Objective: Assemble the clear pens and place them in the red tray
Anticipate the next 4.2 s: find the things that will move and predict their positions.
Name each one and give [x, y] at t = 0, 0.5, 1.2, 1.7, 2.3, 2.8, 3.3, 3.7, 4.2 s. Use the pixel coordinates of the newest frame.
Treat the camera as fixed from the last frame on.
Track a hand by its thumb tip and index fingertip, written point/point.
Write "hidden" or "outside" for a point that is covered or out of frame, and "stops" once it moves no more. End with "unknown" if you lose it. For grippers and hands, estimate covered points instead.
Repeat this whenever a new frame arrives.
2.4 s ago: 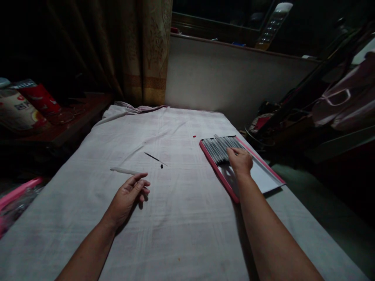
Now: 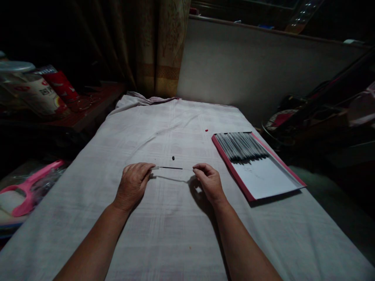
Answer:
clear pen barrel: [142, 166] [143, 168] [149, 169] [153, 173] [156, 176] [154, 179] stops
small black pen tip: [173, 158] [173, 158] [173, 158] [174, 174] [171, 176] stops
left hand: [150, 172]/[154, 166] [151, 172]/[156, 168] [157, 173]/[161, 169] [162, 177]/[165, 173] [166, 181]/[169, 178] stops
right hand: [193, 169]/[193, 169] [193, 170]/[192, 170] [174, 157]/[172, 152] [175, 175]/[174, 174] [174, 180]/[170, 180] stops

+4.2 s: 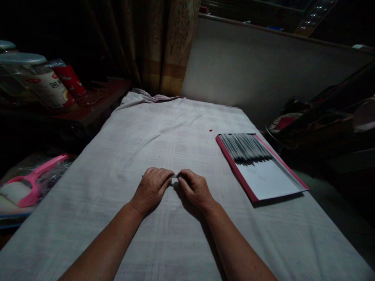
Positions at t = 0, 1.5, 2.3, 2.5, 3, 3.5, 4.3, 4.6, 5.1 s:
clear pen barrel: [159, 176] [178, 171] [180, 170] [179, 170] [201, 153] [241, 146] hidden hidden hidden
red tray with white inside: [260, 166] [260, 166] [260, 166] [260, 166] [260, 166] [260, 166] [252, 166] [255, 157] [261, 150]
bunch of clear pens: [244, 148] [244, 148] [244, 148] [244, 148] [244, 148] [244, 148] [244, 148] [242, 139] [219, 138]
left hand: [172, 178]/[175, 177] [167, 175]/[164, 180] [168, 176]/[167, 178] [168, 175]/[166, 176] [161, 169]/[161, 162] [161, 171]/[162, 164] [163, 170]/[164, 168] [164, 164]/[164, 158] [171, 151]/[165, 141]
right hand: [180, 178]/[176, 177] [193, 167]/[192, 168] [192, 166]/[192, 168] [192, 166]/[192, 167] [213, 158]/[213, 158] [247, 150]/[245, 150] [276, 163]/[274, 165] [281, 148]/[279, 148] [288, 134]/[283, 129]

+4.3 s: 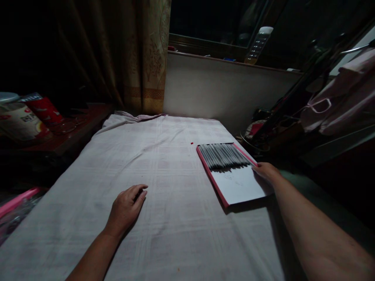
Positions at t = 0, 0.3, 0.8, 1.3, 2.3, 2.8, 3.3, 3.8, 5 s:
red tray with white inside: [233, 173] [232, 165] [232, 159] [214, 159] [237, 150] [232, 160] [229, 164] stops
bunch of clear pens: [223, 157] [219, 149] [197, 152] [171, 166] [177, 166] [177, 166] [177, 166] [174, 163] [176, 175]
left hand: [145, 192]/[146, 189] [145, 184]/[146, 178] [153, 169]/[147, 160] [154, 171]/[147, 161] [154, 175]/[148, 164] [154, 176]/[149, 165] [153, 177]/[149, 166] [154, 177]/[149, 165] [153, 206]/[161, 194]
right hand: [252, 168]/[251, 170] [251, 154]/[251, 154] [250, 142]/[247, 138] [223, 136]/[216, 130] [247, 124]/[238, 117] unknown

